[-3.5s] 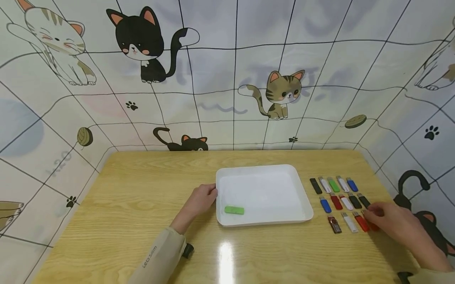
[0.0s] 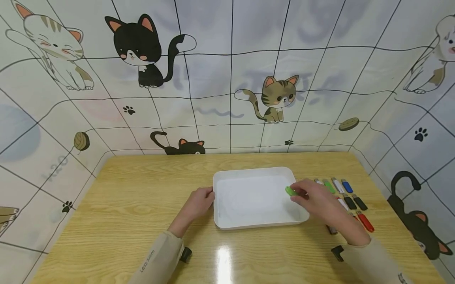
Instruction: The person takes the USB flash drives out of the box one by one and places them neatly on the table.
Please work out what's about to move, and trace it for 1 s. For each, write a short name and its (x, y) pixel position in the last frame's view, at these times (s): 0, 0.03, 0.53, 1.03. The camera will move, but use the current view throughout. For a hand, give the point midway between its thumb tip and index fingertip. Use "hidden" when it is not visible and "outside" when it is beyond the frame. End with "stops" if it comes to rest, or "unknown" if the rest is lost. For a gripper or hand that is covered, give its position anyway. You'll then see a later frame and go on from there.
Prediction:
green USB flash drive: (291, 192) (294, 192) (330, 197) (358, 202)
right hand: (294, 195) (297, 195) (332, 199) (363, 204)

